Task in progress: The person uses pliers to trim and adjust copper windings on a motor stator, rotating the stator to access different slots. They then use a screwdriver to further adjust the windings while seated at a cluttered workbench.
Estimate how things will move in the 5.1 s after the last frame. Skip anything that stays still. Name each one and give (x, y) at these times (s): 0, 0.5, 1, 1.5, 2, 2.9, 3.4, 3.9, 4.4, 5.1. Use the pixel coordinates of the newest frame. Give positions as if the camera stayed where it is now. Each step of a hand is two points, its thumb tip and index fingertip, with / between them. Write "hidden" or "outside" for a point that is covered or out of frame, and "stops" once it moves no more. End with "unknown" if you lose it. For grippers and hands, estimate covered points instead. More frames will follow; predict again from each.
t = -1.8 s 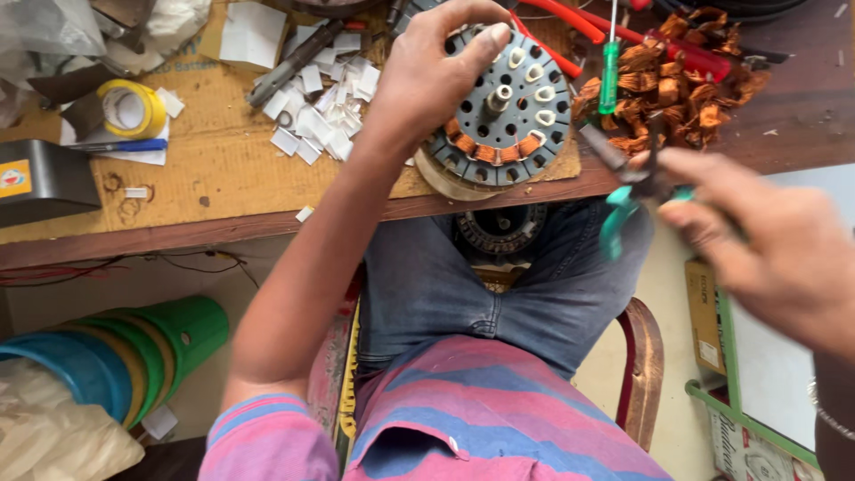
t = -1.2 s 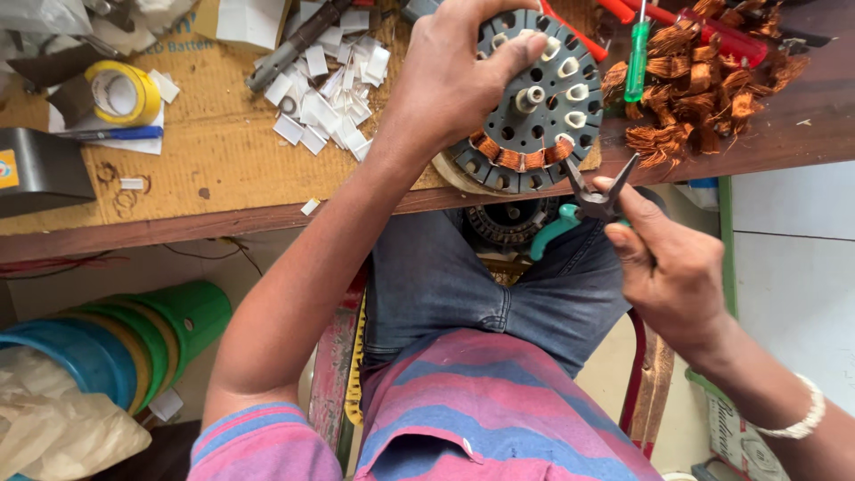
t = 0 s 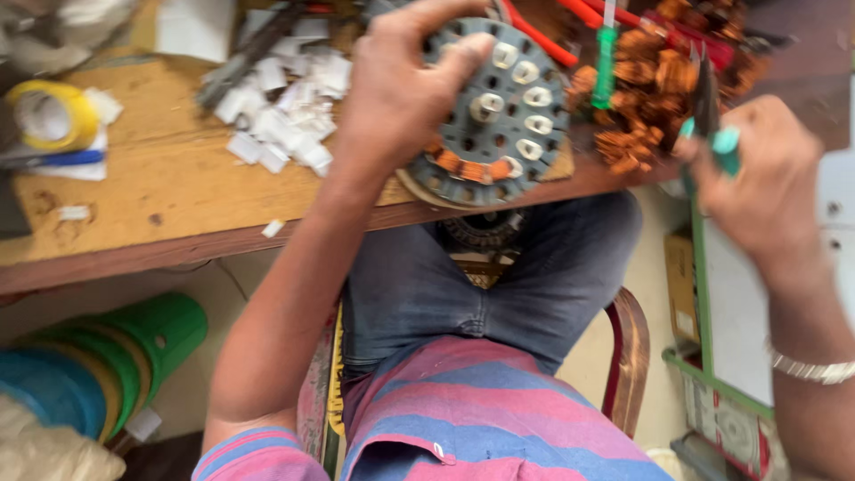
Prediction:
round grey motor stator: (486, 114) (491, 94) (490, 102) (485, 119) (490, 116) (519, 114) (502, 114) (505, 105) (480, 98) (513, 98)
teal-handled pliers: (707, 123) (831, 49) (817, 52) (788, 140) (609, 194) (608, 196) (586, 190) (825, 109) (777, 112) (609, 196)
copper wire coil: (498, 170) (530, 135) (529, 142) (524, 157) (536, 146) (558, 154) (565, 148) (852, 15) hidden hidden
copper wire coil: (474, 171) (507, 148) (505, 154) (500, 170) (518, 163) (540, 169) (525, 165) (529, 158) (526, 135) (557, 137)
copper wire coil: (450, 162) (479, 150) (478, 155) (474, 172) (494, 171) (515, 174) (500, 169) (503, 163) (503, 151) (536, 150)
copper wire coil: (434, 147) (455, 139) (453, 145) (450, 162) (470, 166) (492, 165) (476, 161) (476, 155) (475, 156) (510, 153)
left hand: (482, 46)/(474, 6) (425, 15)/outside (482, 42)/(480, 35) (473, 44)/outside (480, 61)/(476, 23) (516, 60)/(509, 17) (510, 55)/(502, 9) (504, 41)/outside (476, 28)/outside (532, 18)/outside
right hand: (681, 147)/(713, 147) outside/(850, 60) (854, 45)/(846, 67) (830, 161)/(808, 121) (632, 206)/(614, 160) (620, 231)/(588, 193) (566, 189)/(584, 161) (791, 116)/(761, 137) (808, 148)/(808, 101) (618, 204)/(613, 150)

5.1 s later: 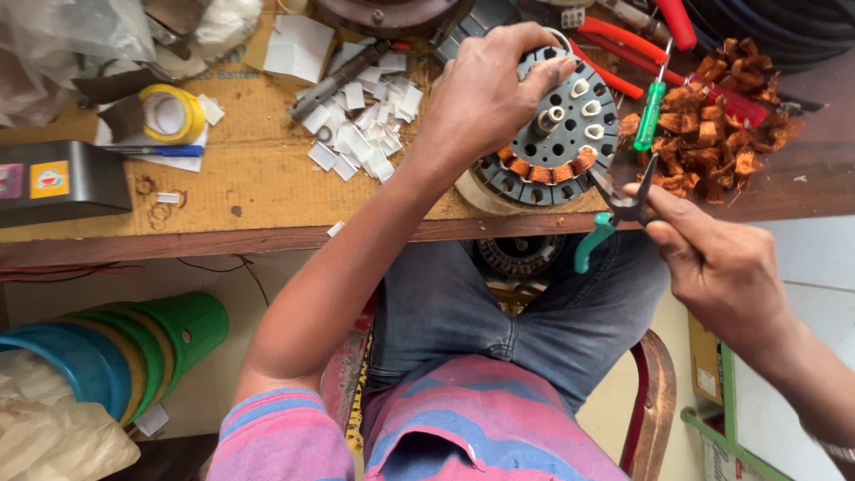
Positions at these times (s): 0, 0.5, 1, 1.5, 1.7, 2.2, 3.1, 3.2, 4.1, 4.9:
teal-handled pliers: (629, 210) (616, 189) (603, 202) (776, 170) (828, 125) (767, 178) (630, 189) (620, 196) (837, 127) (626, 212)
copper wire coil: (584, 162) (579, 155) (580, 159) (781, 101) (792, 72) hidden hidden hidden hidden hidden
copper wire coil: (564, 172) (556, 168) (553, 172) (568, 176) (572, 173) (579, 158) (585, 157) (583, 163) (821, 86) hidden
copper wire coil: (541, 174) (534, 169) (531, 176) (544, 177) (547, 175) (558, 170) (564, 168) (564, 175) (547, 166) (564, 162)
left hand: (567, 62)/(553, 41) (573, 71)/(555, 41) (570, 64)/(545, 13) (578, 65)/(563, 42) (586, 51)/(593, 44) (551, 72)/(556, 52) (558, 64)/(551, 42) (554, 59)/(548, 35) (550, 56)/(556, 33) (551, 54)/(547, 40)
right hand: (638, 217)/(633, 169) (628, 207)/(592, 189) (609, 224)/(619, 188) (742, 200)/(714, 202) (811, 149)/(821, 127) (800, 214)/(788, 163) (654, 203)/(641, 165) (633, 208)/(628, 174) (796, 161)/(821, 172) (645, 229)/(638, 179)

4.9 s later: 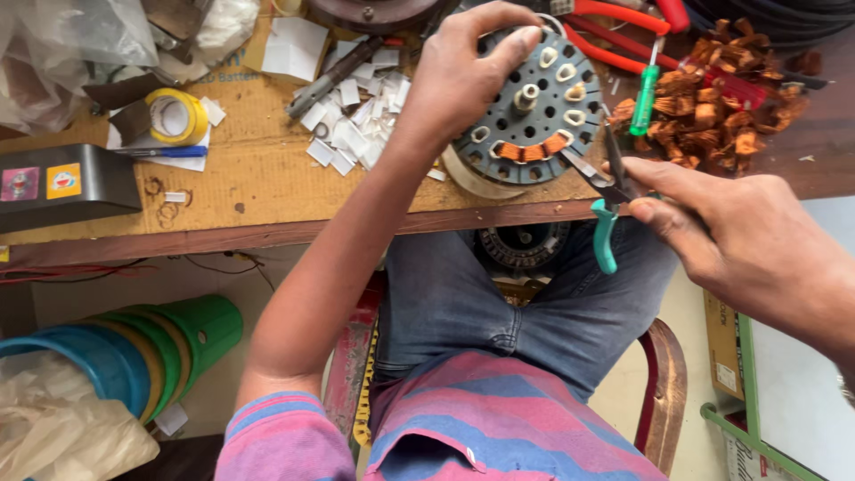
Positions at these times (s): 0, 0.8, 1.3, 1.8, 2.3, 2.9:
round grey motor stator: (526, 106) (551, 111) (531, 108) (529, 106) (511, 100) (536, 100)
teal-handled pliers: (619, 191) (621, 198) (581, 217) (811, 119) (846, 138) (605, 183)
copper wire coil: (554, 143) (579, 153) (569, 181) hidden hidden hidden
left hand: (535, 30)/(531, 15) (549, 36)/(537, 24) (529, 42)/(520, 40) (509, 19)/(513, 12) (497, 23)/(491, 9) (540, 46)/(507, 27)
right hand: (638, 207)/(631, 156) (621, 220)/(613, 198) (554, 204)/(561, 171) (842, 119)/(850, 102) outside (623, 196)/(620, 151)

